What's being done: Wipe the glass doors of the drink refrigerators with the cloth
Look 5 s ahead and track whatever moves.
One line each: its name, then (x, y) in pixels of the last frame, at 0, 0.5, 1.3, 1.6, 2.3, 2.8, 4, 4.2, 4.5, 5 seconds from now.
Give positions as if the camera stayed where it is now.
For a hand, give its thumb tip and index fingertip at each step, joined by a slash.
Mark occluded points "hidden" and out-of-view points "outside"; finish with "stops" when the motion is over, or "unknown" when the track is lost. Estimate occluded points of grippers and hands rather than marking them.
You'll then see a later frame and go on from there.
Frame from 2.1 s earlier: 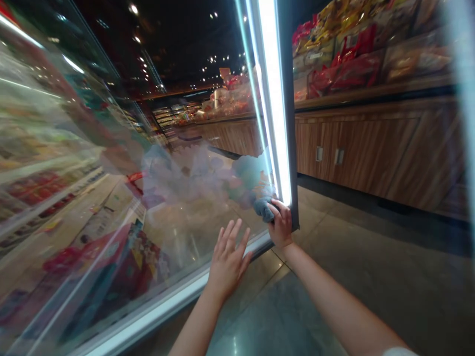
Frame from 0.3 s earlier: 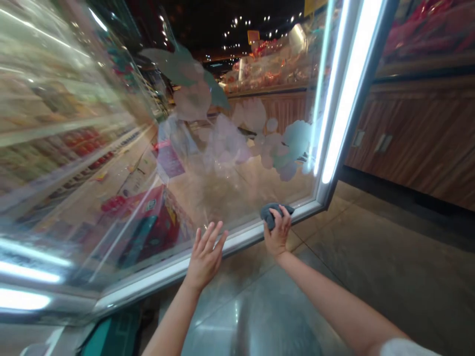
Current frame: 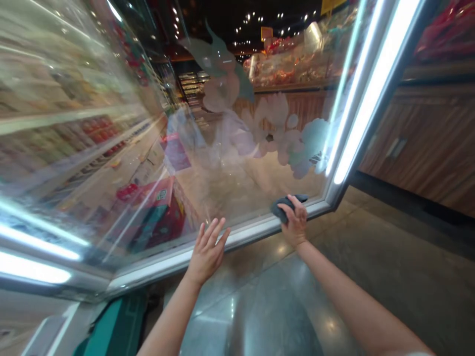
dark gray cleaning cloth: (285, 207) (252, 228) (322, 203) (307, 212) (239, 238) (229, 238) (159, 260) (130, 265) (147, 279) (215, 252)
glass refrigerator door with lotus decal: (212, 119) (207, 118) (216, 124) (215, 122) (180, 121) (187, 126) (165, 145) (162, 146) (169, 145) (181, 133)
left hand: (220, 243)/(231, 230) (223, 241)/(234, 224) (262, 241)/(269, 224) (250, 250)/(261, 231) (190, 281)/(201, 257) (181, 292)/(193, 264) (140, 319)/(119, 297) (134, 325)/(112, 304) (137, 325)/(116, 303) (161, 308)/(151, 281)
right hand: (279, 214)/(275, 206) (246, 237)/(236, 237) (325, 209)/(311, 206) (299, 225)/(294, 213) (241, 245)/(230, 243) (232, 247)/(218, 252) (163, 271)/(144, 277) (128, 282)/(112, 282) (145, 288)/(129, 287) (223, 252)/(205, 256)

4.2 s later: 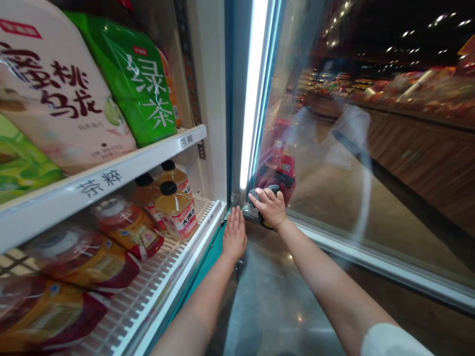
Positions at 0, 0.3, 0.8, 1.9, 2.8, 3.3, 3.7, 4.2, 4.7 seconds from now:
dark gray cleaning cloth: (262, 195) (262, 211) (319, 234) (298, 226) (297, 225) (317, 234) (280, 218) (270, 216) (248, 190)
glass refrigerator door with lotus decal: (356, 124) (359, 126) (376, 120) (357, 131) (361, 130) (359, 131) (363, 131) (366, 123) (361, 123)
left hand: (240, 232)/(242, 210) (240, 233)/(242, 211) (256, 237)/(265, 215) (255, 240)/(263, 217) (250, 241)/(260, 217) (246, 241)/(256, 218) (246, 242)/(256, 219) (241, 235)/(248, 210) (235, 230)/(236, 207)
right hand: (257, 205)/(248, 197) (259, 216)/(250, 208) (325, 239)/(309, 230) (300, 233)/(289, 221) (299, 233)/(285, 223) (321, 241)/(305, 230) (281, 226)/(270, 215) (274, 220)/(261, 209) (257, 192)/(244, 180)

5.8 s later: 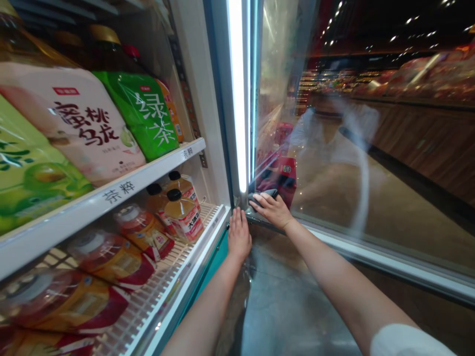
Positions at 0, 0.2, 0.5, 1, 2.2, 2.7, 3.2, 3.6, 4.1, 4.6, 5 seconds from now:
dark gray cleaning cloth: (263, 198) (267, 210) (300, 223) (377, 244) outside outside outside outside hidden hidden hidden
glass refrigerator door with lotus decal: (353, 119) (359, 117) (377, 107) (384, 86) (418, 90) outside outside outside outside hidden hidden
left hand: (244, 232)/(243, 209) (246, 233)/(247, 210) (261, 236)/(270, 215) (316, 249)/(338, 238) (430, 284)/(458, 275) outside outside outside outside unknown
right hand: (258, 208)/(249, 203) (267, 219)/(258, 215) (302, 230)/(289, 224) (384, 255)/(362, 245) outside outside outside outside unknown

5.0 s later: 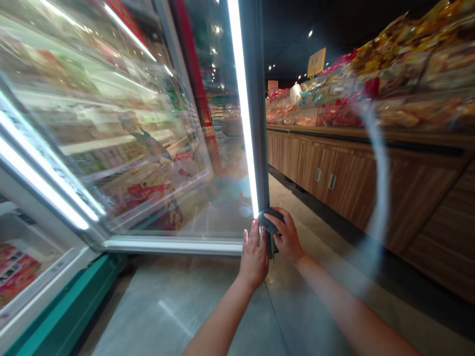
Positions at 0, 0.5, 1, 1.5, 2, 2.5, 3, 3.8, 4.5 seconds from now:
dark gray cleaning cloth: (270, 222) (270, 213) (279, 245) (276, 235) (278, 260) (274, 236) (273, 198) (265, 138) (261, 107)
glass refrigerator door with lotus decal: (160, 119) (153, 109) (170, 114) (182, 123) (192, 132) (188, 125) (147, 56) outside outside
left hand: (258, 250)/(264, 224) (254, 238)/(262, 214) (252, 234)/(264, 214) (255, 233)/(266, 212) (258, 233)/(270, 214) (255, 233)/(267, 213) (251, 201)/(260, 180) (251, 188)/(252, 164) (251, 189)/(256, 160)
right hand: (275, 222)/(263, 209) (276, 214)/(265, 202) (276, 234)/(273, 222) (274, 229)/(270, 212) (278, 255)/(273, 241) (273, 231)/(274, 217) (270, 199)/(271, 183) (266, 150)/(265, 128) (258, 119)/(250, 94)

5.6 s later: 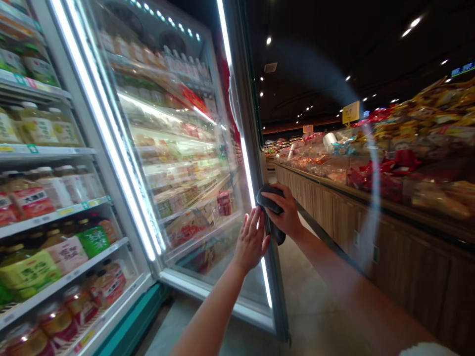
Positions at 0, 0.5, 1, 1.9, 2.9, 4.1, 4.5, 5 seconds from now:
dark gray cleaning cloth: (271, 202) (270, 194) (271, 202) (283, 249) outside hidden hidden hidden
glass refrigerator door with lotus decal: (178, 153) (175, 150) (177, 144) (190, 156) (77, 226) outside outside outside
left hand: (266, 234)/(263, 213) (261, 210)/(260, 188) (261, 213)/(260, 191) (263, 235)/(260, 212) outside unknown
right hand: (266, 202)/(260, 193) (266, 189)/(263, 177) (268, 190)/(266, 178) (275, 241)/(275, 229) outside unknown

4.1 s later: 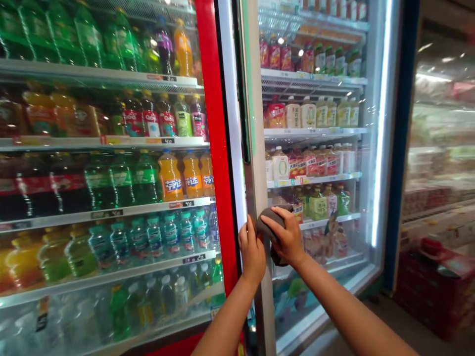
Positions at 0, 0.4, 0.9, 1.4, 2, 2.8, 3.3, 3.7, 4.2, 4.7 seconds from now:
dark gray cleaning cloth: (272, 228) (267, 223) (263, 222) (270, 228) (263, 268) (263, 292) (269, 314) (269, 313) (273, 305) (272, 290)
glass refrigerator door with lotus decal: (315, 158) (311, 164) (309, 172) (300, 213) stops
left hand: (255, 235)/(247, 216) (248, 229)/(250, 213) (245, 219)/(245, 205) (246, 225)/(247, 210) (242, 278)/(252, 256) (251, 290)/(259, 270) (250, 297)/(258, 276) (251, 297)/(260, 277) (254, 301)/(264, 283) (253, 304)/(263, 284)
right hand: (272, 228)/(261, 216) (269, 230)/(258, 223) (264, 226)/(254, 220) (274, 236)/(266, 229) (267, 276)/(258, 272) (265, 302)/(256, 302) (266, 322)/(261, 321) (265, 321)/(259, 322) (275, 314)/(269, 314) (274, 302)/(266, 300)

